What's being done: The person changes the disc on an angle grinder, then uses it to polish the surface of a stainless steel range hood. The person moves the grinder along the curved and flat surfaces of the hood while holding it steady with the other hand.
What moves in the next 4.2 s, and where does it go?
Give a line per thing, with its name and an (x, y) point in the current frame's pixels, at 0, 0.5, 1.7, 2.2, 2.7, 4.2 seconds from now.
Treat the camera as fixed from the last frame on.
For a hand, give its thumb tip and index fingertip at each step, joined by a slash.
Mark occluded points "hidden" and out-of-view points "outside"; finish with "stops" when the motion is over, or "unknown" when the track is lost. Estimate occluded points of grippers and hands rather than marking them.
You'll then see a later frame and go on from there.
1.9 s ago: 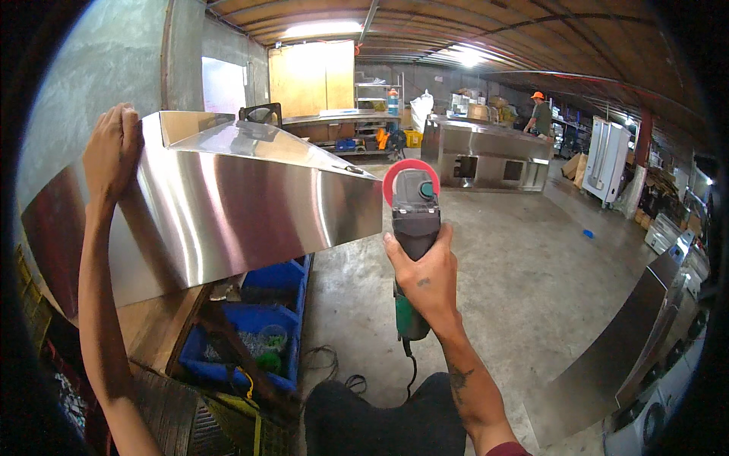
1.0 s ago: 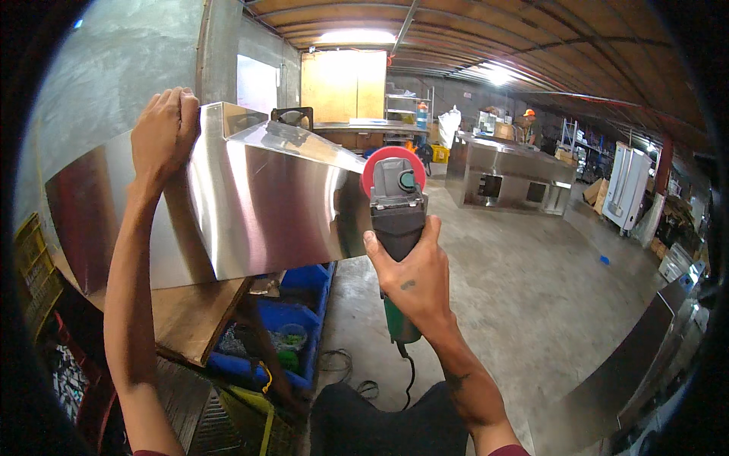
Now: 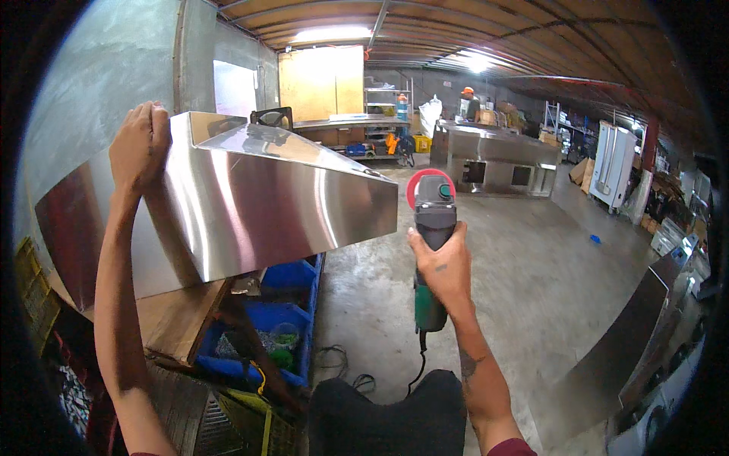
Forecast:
green and black angle grinder with red disc: (435, 230) (428, 226) (375, 212) (331, 210) (346, 212) (337, 205)
left hand: (157, 108)/(155, 118) (143, 113)/(140, 116) (105, 131)/(107, 142) stops
right hand: (411, 230)/(441, 231) (400, 232)/(435, 224) (344, 224)/(384, 201) (306, 224)/(349, 197) (317, 226)/(360, 202) (311, 220)/(347, 199)

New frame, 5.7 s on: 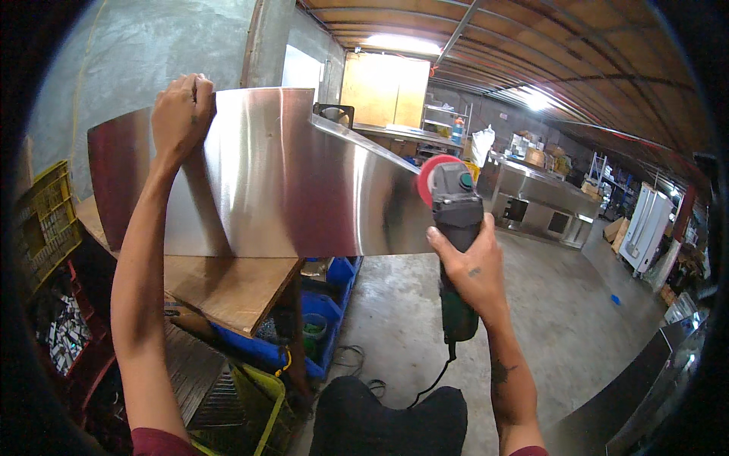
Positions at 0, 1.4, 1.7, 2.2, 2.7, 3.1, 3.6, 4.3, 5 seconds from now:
green and black angle grinder with red disc: (458, 225) (354, 167) (356, 163) (360, 185) (362, 158) (372, 187) (365, 147) (494, 169) (551, 192)
left hand: (204, 79)/(199, 92) (207, 81)/(202, 92) (206, 82)/(203, 93) (207, 81)/(203, 92) (206, 80)/(200, 94) (207, 79)/(202, 91) (206, 79)/(201, 92) (174, 86)/(169, 99) (159, 128)/(147, 145)
right hand: (434, 231)/(464, 223) (321, 175)/(369, 155) (322, 173)/(370, 155) (326, 196)/(371, 173) (328, 171)/(372, 154) (337, 203)/(379, 183) (328, 154)/(371, 140) (479, 157)/(481, 165) (545, 179)/(539, 204)

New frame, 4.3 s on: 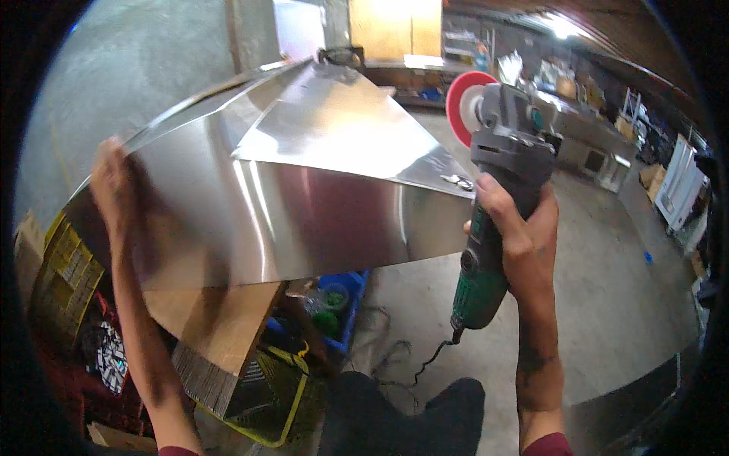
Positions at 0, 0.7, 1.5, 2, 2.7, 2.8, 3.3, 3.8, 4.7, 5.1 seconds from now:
green and black angle grinder with red disc: (505, 188) (583, 218) (547, 251) (535, 245) (534, 249) (530, 248) (527, 251) (532, 241) (529, 248) (522, 254)
left hand: (114, 145)/(120, 151) (117, 191)/(115, 206) (82, 224)/(76, 233) (79, 231)/(75, 242) stops
right hand: (480, 178)/(488, 174) (577, 203)/(565, 227) (523, 252)/(553, 256) (509, 249)/(544, 248) (508, 255)/(544, 250) (504, 253)/(542, 248) (503, 258)/(543, 250) (506, 247)/(548, 243) (503, 254)/(543, 249) (496, 259)/(536, 254)

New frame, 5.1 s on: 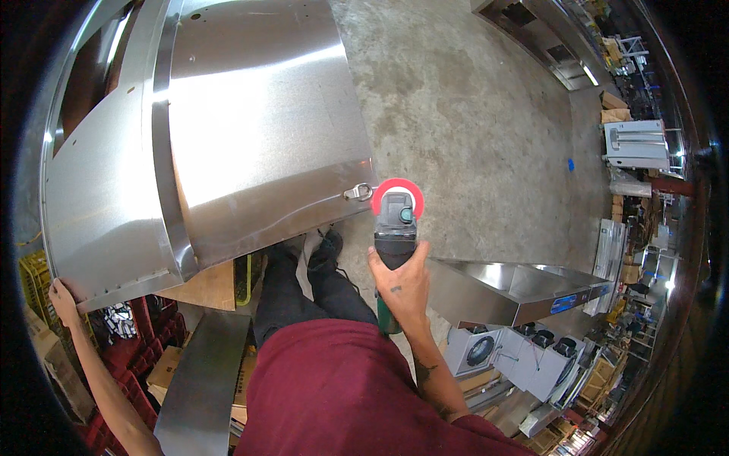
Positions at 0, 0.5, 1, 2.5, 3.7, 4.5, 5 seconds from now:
green and black angle grinder with red disc: (394, 250) (394, 249) (390, 251) (378, 256) (361, 264) (342, 269) (332, 275)
right hand: (374, 252)/(406, 248) (371, 250)/(405, 248) (366, 253)/(401, 250) (353, 260)/(390, 253) (336, 270)/(375, 260) (319, 273)/(359, 265) (311, 279)/(350, 271)

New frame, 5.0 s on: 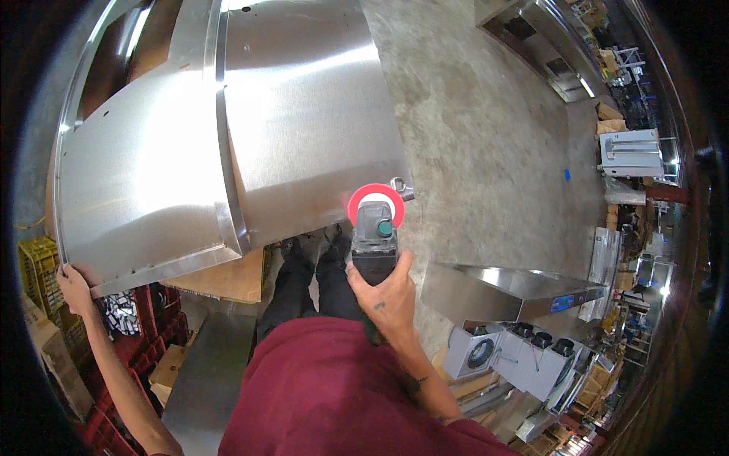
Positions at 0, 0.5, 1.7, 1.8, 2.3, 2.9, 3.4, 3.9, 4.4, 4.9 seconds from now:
green and black angle grinder with red disc: (374, 262) (368, 265) (373, 265) (365, 268) (359, 271) (336, 283) (334, 285) (326, 286) (324, 288) (309, 291)
right hand: (354, 266)/(390, 258) (346, 267)/(384, 260) (346, 269)/(384, 264) (340, 271)/(380, 265) (334, 273)/(375, 266) (311, 286)/(355, 273) (307, 289)/(351, 275) (301, 293)/(345, 274) (297, 294)/(343, 273) (283, 299)/(329, 274)

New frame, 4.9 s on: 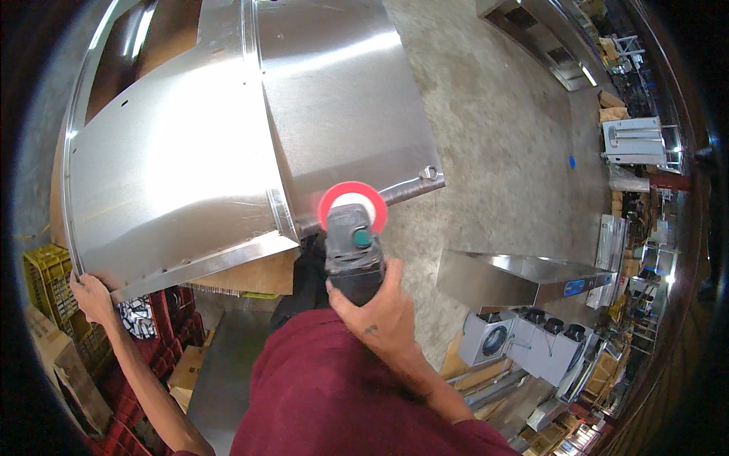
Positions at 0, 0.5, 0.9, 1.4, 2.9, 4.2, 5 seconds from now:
green and black angle grinder with red disc: (357, 278) (338, 291) (387, 257) (492, 231) (513, 207) (408, 313) (374, 325)
left hand: (82, 276)/(73, 271) (82, 274)/(72, 271) (81, 272)/(74, 268) (90, 269)/(78, 253) (370, 251)/(355, 271) (141, 280)/(157, 285) (153, 283)/(171, 285)
right hand: (331, 288)/(375, 260) (315, 303)/(359, 267) (366, 266)/(407, 250) (477, 230)/(496, 234) (506, 224)/(505, 198) (389, 343)/(404, 298) (352, 346)/(381, 313)

